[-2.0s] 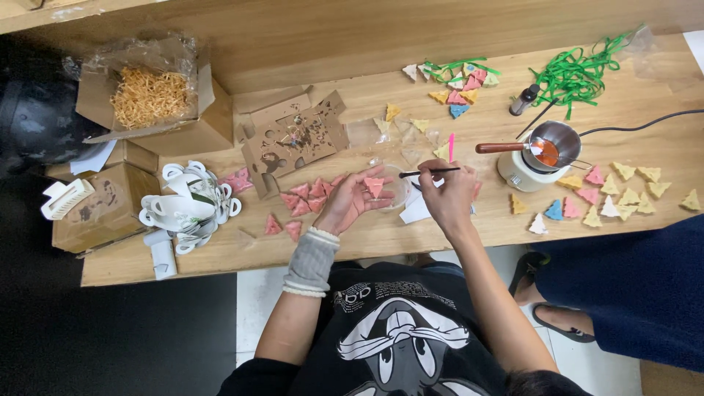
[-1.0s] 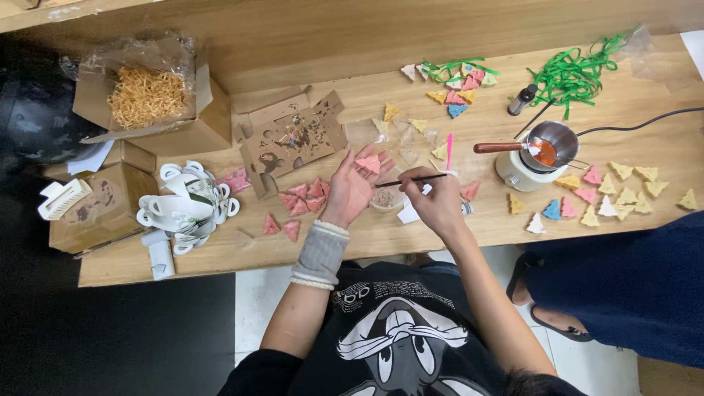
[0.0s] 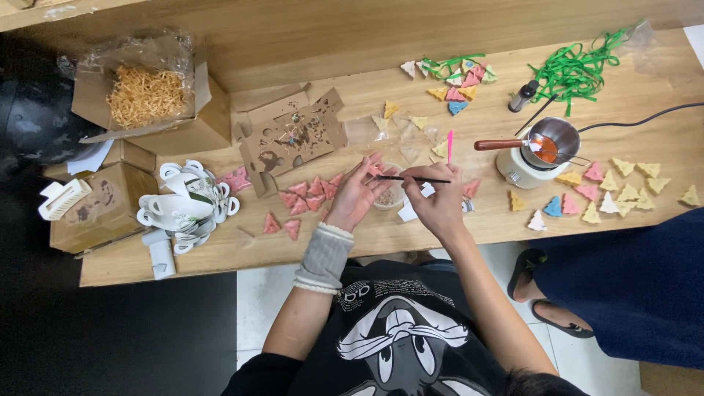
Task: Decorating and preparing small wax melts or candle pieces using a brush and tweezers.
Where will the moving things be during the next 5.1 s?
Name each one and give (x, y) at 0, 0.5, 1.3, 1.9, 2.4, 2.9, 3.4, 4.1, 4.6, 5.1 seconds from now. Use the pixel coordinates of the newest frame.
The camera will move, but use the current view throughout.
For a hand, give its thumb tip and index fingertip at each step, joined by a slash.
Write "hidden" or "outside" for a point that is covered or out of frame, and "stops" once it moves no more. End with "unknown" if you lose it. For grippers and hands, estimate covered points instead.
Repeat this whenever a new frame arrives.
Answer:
thin black brush: (414, 179) (428, 176) (413, 173) (410, 178) (432, 169) (428, 171) (425, 168) (420, 174) (416, 173) (426, 166)
pink tree-shaped wax piece: (374, 171) (375, 171) (375, 176) (373, 178) (376, 184) (375, 185) (376, 182) (374, 178) (374, 180) (376, 184)
right hand: (409, 178)/(409, 176) (425, 173)/(421, 175) (408, 172)/(404, 170) (402, 178)/(400, 175) (426, 167)/(420, 168) (419, 170)/(414, 171) (424, 169)/(418, 167) (413, 173)/(412, 173) (408, 175)/(403, 173) (424, 166)/(419, 164)

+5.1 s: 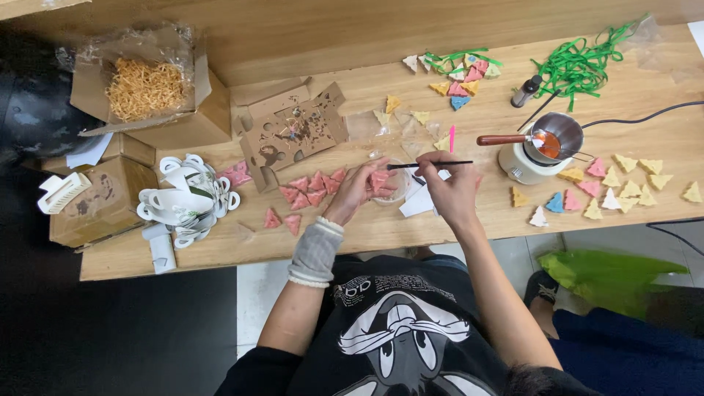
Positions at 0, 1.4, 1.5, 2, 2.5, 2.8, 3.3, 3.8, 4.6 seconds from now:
thin black brush: (429, 164) (409, 180) (412, 182) (421, 179) (436, 171) (447, 168) (444, 150) (422, 160) (434, 164)
pink tree-shaped wax piece: (378, 181) (374, 167) (375, 166) (375, 162) (384, 164) (393, 162) (394, 169) (404, 176) (413, 177)
left hand: (371, 163)/(388, 161) (360, 152)/(384, 145) (362, 150)/(385, 144) (346, 144)/(378, 135) (338, 146)/(379, 135) (354, 147)/(386, 144) (366, 153)/(391, 145) (377, 160)/(398, 152) (392, 184)/(407, 166)
right hand: (427, 164)/(422, 162) (405, 179)/(400, 177) (407, 180)/(403, 178) (418, 177)/(413, 174) (429, 172)/(422, 167) (440, 166)/(435, 164) (437, 161)/(435, 150) (397, 200)/(411, 163) (402, 196)/(424, 166)

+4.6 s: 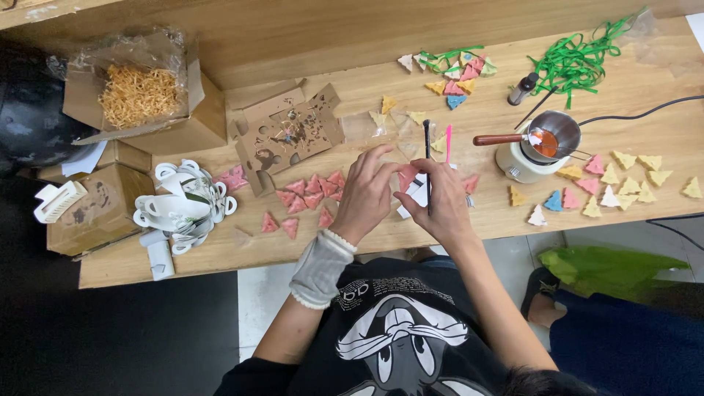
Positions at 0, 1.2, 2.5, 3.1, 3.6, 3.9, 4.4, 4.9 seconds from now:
thin black brush: (428, 163) (511, 207) (410, 177) (417, 175) (405, 116) hidden hidden hidden
pink tree-shaped wax piece: (407, 176) (489, 217) stops
left hand: (387, 183)/(401, 165) (323, 201)/(322, 187) (343, 150)/(381, 152) (342, 155)/(381, 162) (356, 168)/(385, 150) (406, 154)/(382, 120) (386, 146)/(371, 125) (359, 146)/(360, 117)
right hand: (397, 195)/(418, 164) (475, 227)/(497, 214) (409, 173)/(403, 170) (410, 173)/(404, 165) (397, 134)/(389, 127) (448, 133)/(425, 125) (454, 135)/(441, 114) (443, 129)/(438, 107)

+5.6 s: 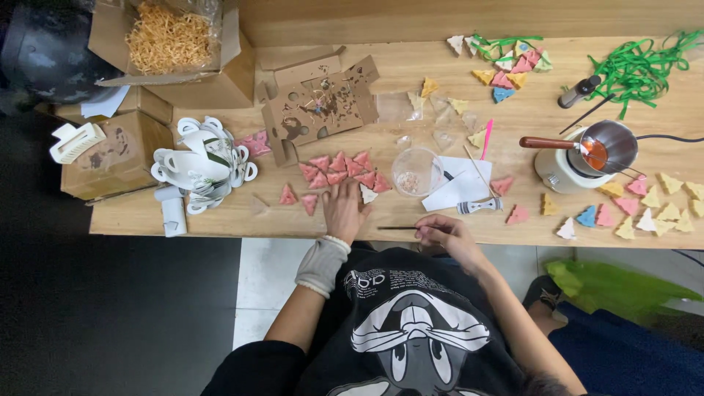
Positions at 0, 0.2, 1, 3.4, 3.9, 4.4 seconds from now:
thin black brush: (405, 228) (403, 224) (399, 206) stops
white tree-shaped wax piece: (367, 195) (367, 197) (383, 203) hidden hidden hidden
right hand: (424, 229)/(418, 227) (424, 223)/(412, 222) (407, 222)/(398, 226) unknown

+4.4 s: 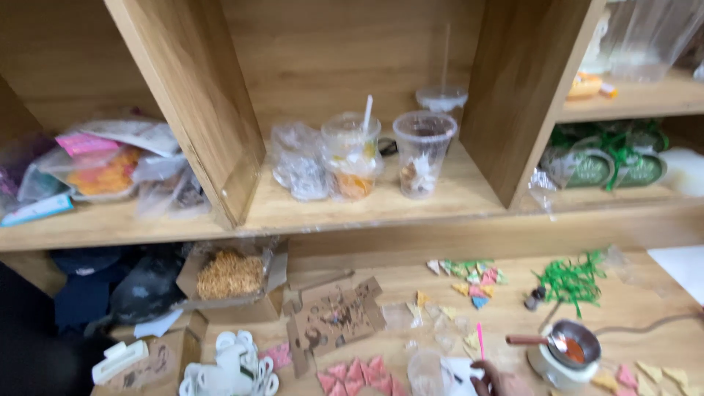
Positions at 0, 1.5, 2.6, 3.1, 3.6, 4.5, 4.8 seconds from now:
pale yellow tree-shaped wax piece: (472, 341) (472, 341) hidden (449, 345) (441, 357) stops
small clear zip bag: (397, 316) (397, 316) (397, 316) (374, 295) (377, 284) (461, 279) (442, 294)
left hand: (58, 213)/(67, 199) (406, 387)/(368, 339) (371, 393)/(355, 362) (364, 307)/(367, 290) (373, 284)/(369, 285) (332, 347)/(331, 341) (341, 356)/(338, 347)
right hand: (474, 380)/(476, 367) (456, 349)/(461, 330) (442, 329)/(446, 322) (453, 347)/(455, 337) (445, 361)/(446, 348) (466, 292)/(466, 295) (453, 301)/(460, 306)

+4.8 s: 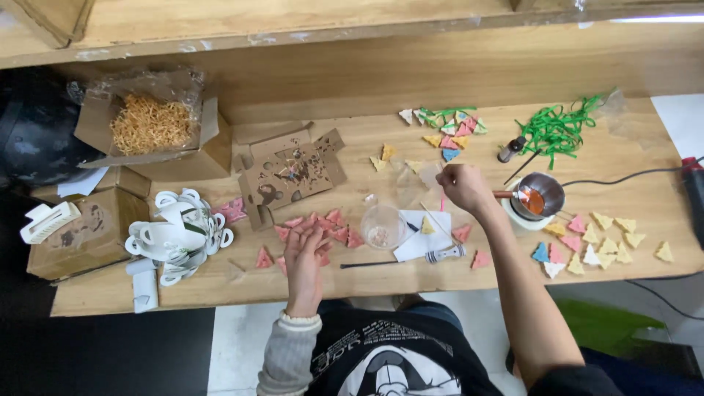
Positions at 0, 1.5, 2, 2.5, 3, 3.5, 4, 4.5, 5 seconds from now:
pale yellow tree-shaped wax piece: (415, 166) (415, 166) (407, 173) (431, 164) (441, 174) stops
pale yellow tree-shaped wax piece: (377, 164) (377, 164) (377, 164) (377, 164) (377, 164) (377, 164) (377, 164) (390, 173) (417, 155)
golden yellow tree-shaped wax piece: (387, 152) (387, 152) (387, 152) (387, 152) (387, 152) (387, 152) (387, 152) (393, 163) (404, 151)
small clear zip bag: (431, 176) (350, 140) stops
left hand: (317, 230)/(315, 221) (369, 182)/(370, 154) (364, 185)/(378, 159) (369, 165)/(372, 157) (189, 157)/(186, 150) (198, 149)/(188, 152) (380, 185)/(376, 160) (385, 186)/(385, 160) (395, 172)/(396, 152)
right hand: (442, 182)/(449, 188) (422, 254)/(421, 259) (388, 200)/(382, 182) (406, 199)/(411, 180) (424, 229)/(426, 218) (403, 237)/(414, 217) (425, 249)/(430, 238) (432, 255)/(436, 247) (433, 253)/(434, 246)

